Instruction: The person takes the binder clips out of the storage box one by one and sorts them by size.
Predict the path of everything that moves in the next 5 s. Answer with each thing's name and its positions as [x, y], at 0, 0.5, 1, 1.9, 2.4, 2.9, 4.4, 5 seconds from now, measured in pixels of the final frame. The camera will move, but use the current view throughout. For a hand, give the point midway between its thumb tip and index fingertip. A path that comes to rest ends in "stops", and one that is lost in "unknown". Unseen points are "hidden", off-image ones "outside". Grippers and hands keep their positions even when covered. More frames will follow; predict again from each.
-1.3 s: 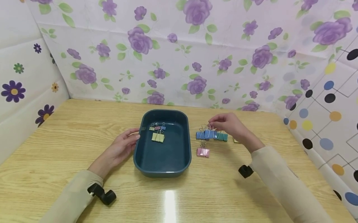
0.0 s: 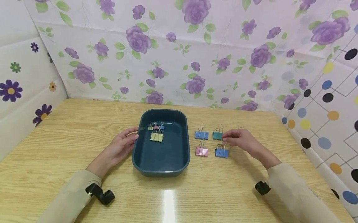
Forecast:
medium yellow binder clip: [157, 137] [157, 137] [157, 137] [157, 137] [157, 137] [157, 137] [157, 123] [175, 117]
right hand: [220, 137] [218, 117] [199, 99] [161, 100] [156, 110] [157, 119] [157, 113] [173, 105]

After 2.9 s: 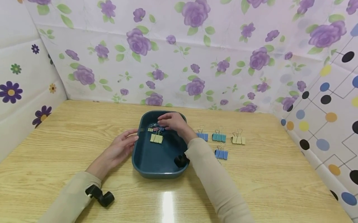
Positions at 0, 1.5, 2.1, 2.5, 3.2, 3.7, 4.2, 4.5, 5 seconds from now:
medium yellow binder clip: [156, 139] [157, 125] [175, 118] [198, 126] [230, 143] [241, 151] [244, 156] stops
right hand: [157, 121] [157, 115] [173, 107] [194, 115] [226, 131] [236, 138] [239, 144] [238, 143] [238, 124]

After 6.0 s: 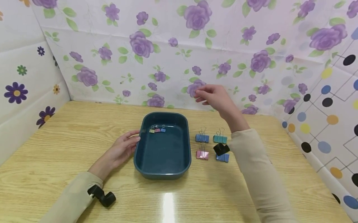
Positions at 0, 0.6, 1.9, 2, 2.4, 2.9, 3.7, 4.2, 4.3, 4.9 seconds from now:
small blue binder clip: [163, 130] [163, 130] [163, 131] [163, 131] [163, 130] [163, 121] [184, 119] [195, 129] [196, 131] [203, 155]
right hand: [193, 93] [166, 108] [162, 126] [162, 127] [161, 126] [161, 117] [182, 114] [192, 124] [193, 126] [200, 148]

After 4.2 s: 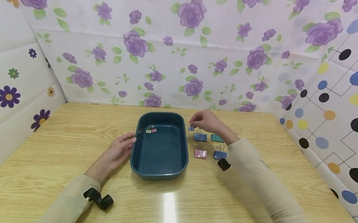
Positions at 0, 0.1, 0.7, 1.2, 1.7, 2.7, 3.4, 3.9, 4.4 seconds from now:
small blue binder clip: [191, 128] [192, 131] [200, 154] [200, 168] stops
right hand: [189, 123] [190, 126] [197, 148] [198, 161] [199, 163] [199, 134] [175, 107] [159, 101] [149, 111]

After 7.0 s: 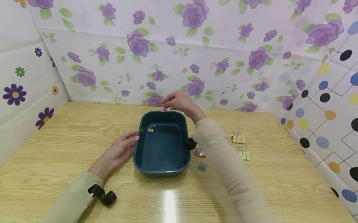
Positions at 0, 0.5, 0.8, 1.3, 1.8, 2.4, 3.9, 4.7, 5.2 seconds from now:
small pink binder clip: [163, 110] [183, 121] [192, 131] [208, 152] [221, 166] [223, 168] stops
right hand: [160, 104] [179, 116] [188, 125] [205, 145] [216, 159] [218, 162] [206, 114] [169, 99] [156, 106]

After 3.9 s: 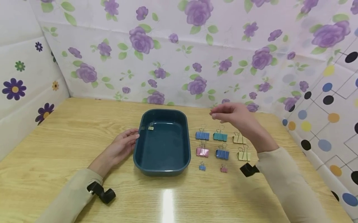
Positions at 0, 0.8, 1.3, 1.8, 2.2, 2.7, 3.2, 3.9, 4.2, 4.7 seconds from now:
small yellow binder clip: [151, 128] [151, 128] [151, 128] [151, 128] [151, 128] [151, 128] [150, 122] [163, 115] [178, 122] [206, 136]
right hand: [209, 114] [171, 97] [158, 105] [151, 117] [150, 120] [150, 123] [147, 117] [159, 110] [173, 117] [202, 130]

